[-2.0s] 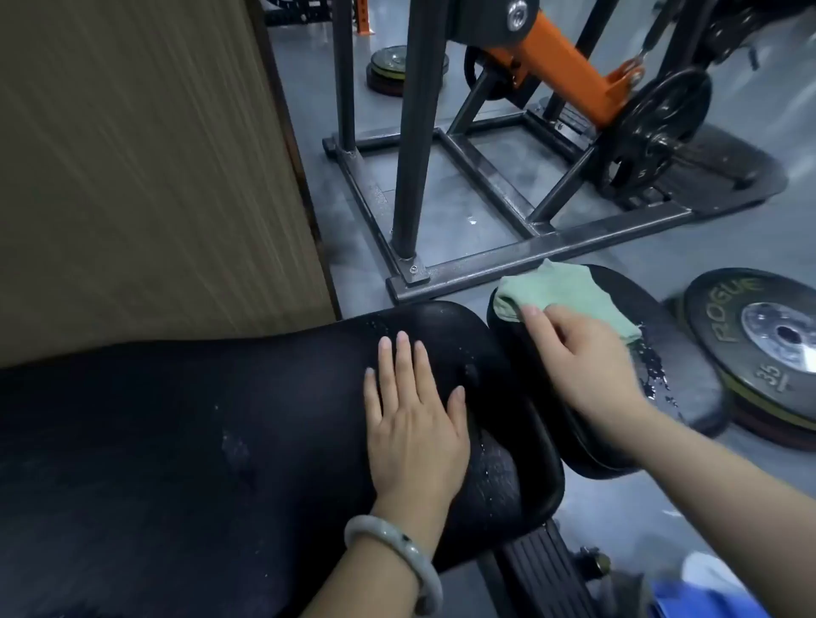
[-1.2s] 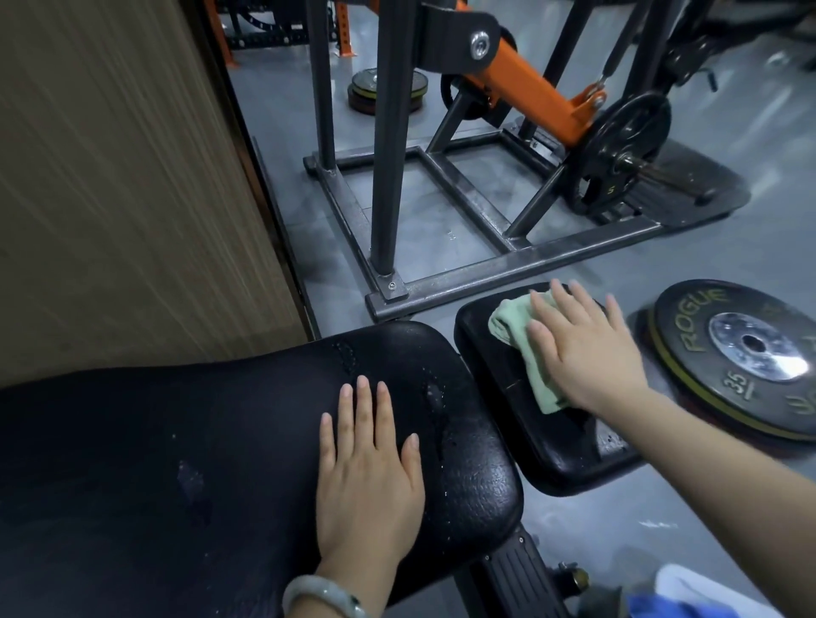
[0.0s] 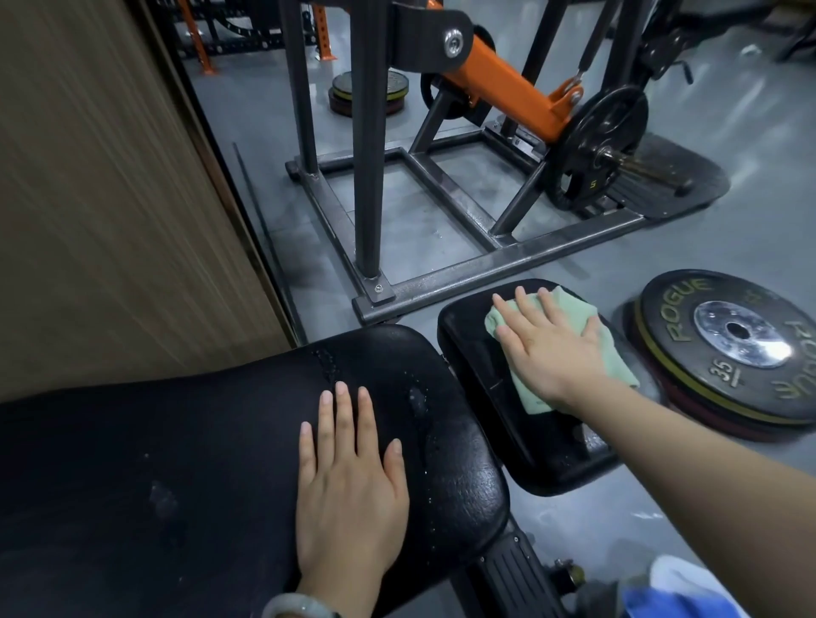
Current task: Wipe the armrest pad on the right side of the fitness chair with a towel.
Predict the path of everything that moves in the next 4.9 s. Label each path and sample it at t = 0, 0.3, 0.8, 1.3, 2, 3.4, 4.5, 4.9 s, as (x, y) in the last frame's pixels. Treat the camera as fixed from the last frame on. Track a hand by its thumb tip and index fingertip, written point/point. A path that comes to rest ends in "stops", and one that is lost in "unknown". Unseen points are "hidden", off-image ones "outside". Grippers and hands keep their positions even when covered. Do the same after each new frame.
light green towel: (555, 348) (526, 349) (534, 331) (546, 331) (578, 365) (573, 405) (583, 400) (552, 405)
right hand: (504, 322)/(495, 290) (470, 325)/(460, 294) (485, 306)/(477, 278) (495, 305)/(489, 275) (528, 341)/(516, 306) (521, 386)/(503, 341) (522, 375)/(514, 331) (491, 387)/(472, 338)

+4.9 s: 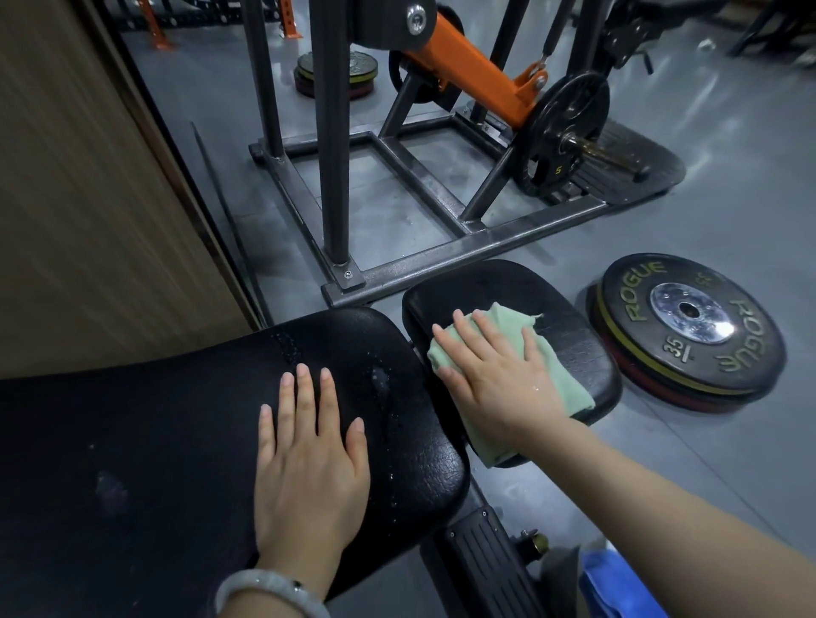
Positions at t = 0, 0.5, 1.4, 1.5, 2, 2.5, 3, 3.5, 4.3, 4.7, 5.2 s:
light green towel: (510, 380) (505, 342) (479, 314) (481, 314) (512, 348) (526, 370) (518, 362) (496, 334) (499, 318) (535, 317) (533, 332)
right hand: (450, 364)/(435, 317) (450, 318)/(444, 285) (425, 292)/(422, 262) (428, 293)/(424, 262) (456, 328)/(451, 291) (475, 352)/(463, 308) (459, 338)/(453, 300) (440, 312)/(436, 277) (447, 296)/(443, 264) (487, 291)/(484, 262) (478, 309)/(476, 275)

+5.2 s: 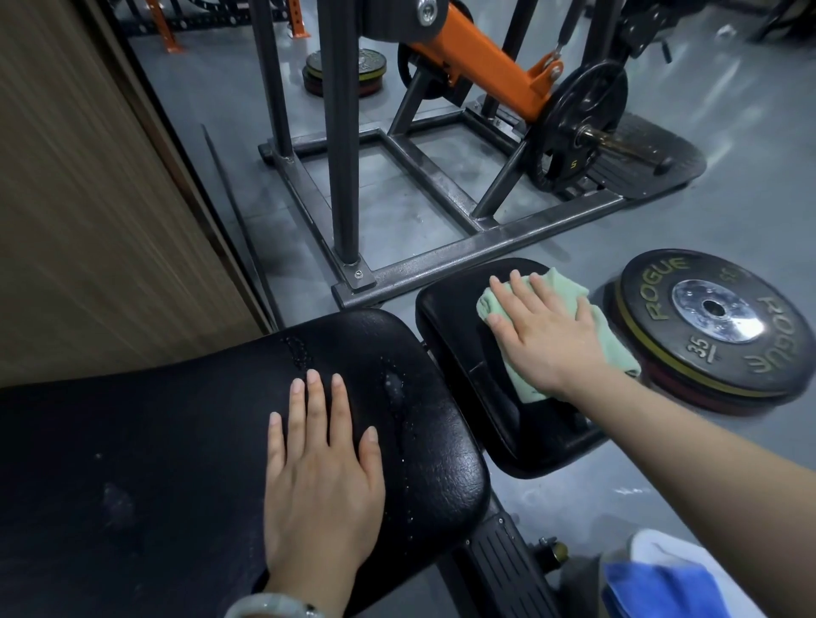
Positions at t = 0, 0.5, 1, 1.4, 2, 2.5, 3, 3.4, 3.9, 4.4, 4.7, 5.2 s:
light green towel: (555, 334) (536, 368) (547, 369) (577, 366) (581, 384) (568, 388) (534, 363) (512, 343) (503, 332) (508, 362) (506, 376) (497, 335)
right hand: (495, 310)/(492, 274) (478, 350)/(463, 303) (491, 350)/(476, 306) (523, 343)/(509, 299) (525, 351)/(520, 308) (511, 367)/(497, 316) (467, 337)/(461, 297) (449, 320)/(443, 283) (444, 311)/(438, 275) (452, 336)/(437, 317) (464, 348)/(436, 333) (452, 304)/(437, 291)

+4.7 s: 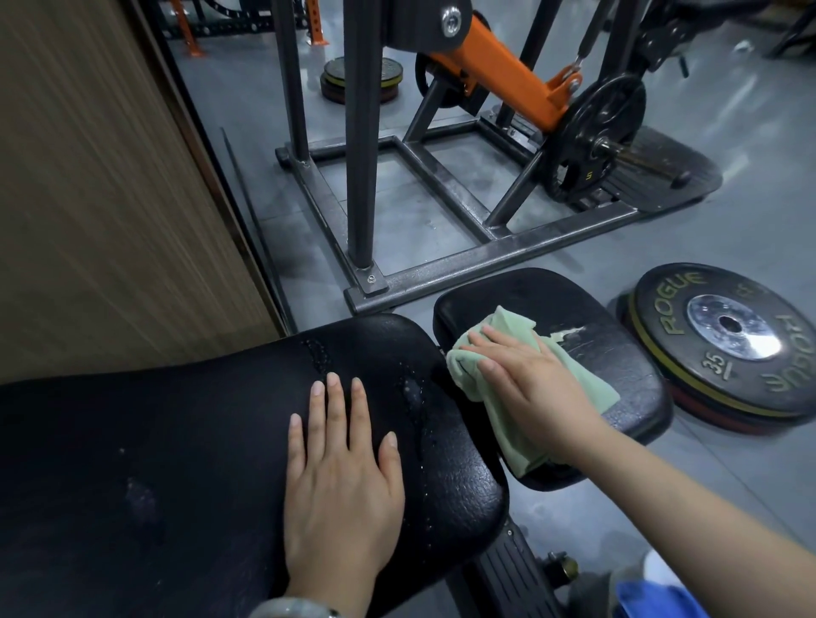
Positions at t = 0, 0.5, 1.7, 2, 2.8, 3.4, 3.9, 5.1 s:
light green towel: (527, 386) (516, 345) (491, 348) (451, 383) (428, 346) (442, 368) (471, 420) (434, 355)
left hand: (380, 435)/(344, 390) (381, 435)/(345, 391) (382, 435)/(346, 391) (382, 436)/(344, 393) (380, 421)/(346, 392) (381, 435)/(346, 393) (361, 435)/(309, 414) (339, 461)/(293, 413)
right hand: (486, 357)/(456, 340) (473, 312)/(457, 299) (472, 342)/(450, 329) (414, 388)/(396, 343) (381, 347)/(381, 296) (390, 377)/(392, 315) (418, 421)/(424, 380) (385, 354)/(393, 304)

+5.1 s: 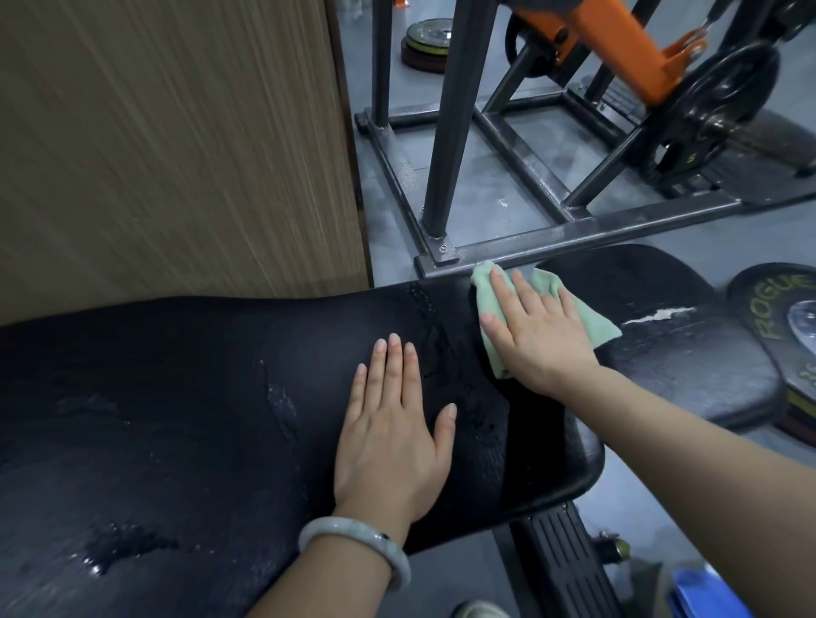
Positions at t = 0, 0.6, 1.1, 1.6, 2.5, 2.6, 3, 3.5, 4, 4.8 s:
light green towel: (534, 317) (558, 357) (541, 323) (538, 317) (592, 419) (593, 419) (586, 398) (565, 358) (542, 321) (543, 322)
right hand: (487, 310)/(496, 264) (513, 359)/(516, 301) (496, 322)/(502, 272) (489, 312)/(500, 266) (536, 410)/(548, 368) (535, 411)/(549, 368) (529, 386)/(544, 346) (515, 354)/(524, 297) (495, 315)/(505, 267) (492, 312)/(506, 266)

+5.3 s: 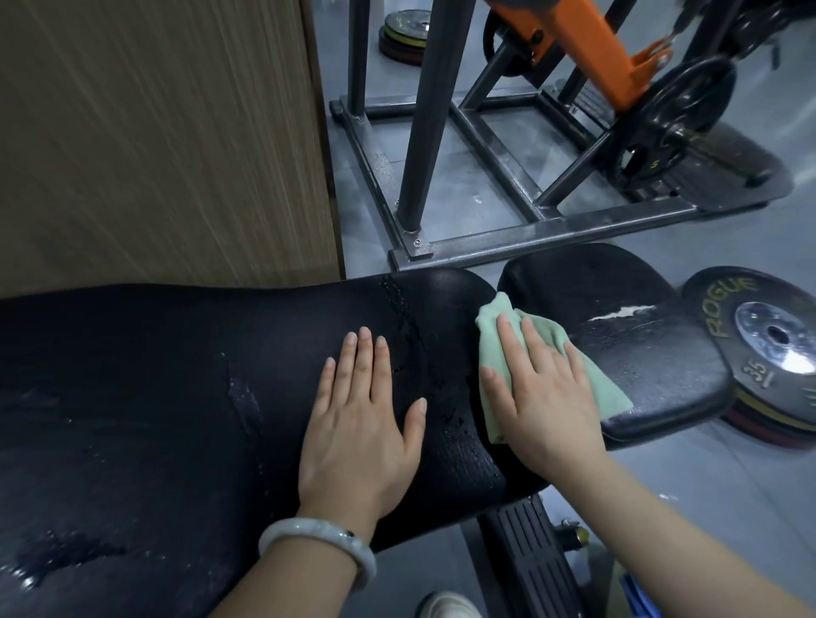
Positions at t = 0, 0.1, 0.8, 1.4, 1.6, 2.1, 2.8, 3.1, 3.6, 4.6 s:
light green towel: (542, 370) (547, 379) (552, 390) (540, 361) (531, 346) (514, 313) (538, 354) (556, 383) (571, 411) (581, 395)
right hand: (490, 364)/(500, 310) (493, 373)/(506, 322) (497, 378)/(512, 329) (492, 351)/(502, 297) (486, 340)/(494, 286) (468, 303)/(478, 257) (488, 355)/(494, 306) (505, 376)/(516, 333) (545, 410)/(546, 359) (585, 378)/(580, 352)

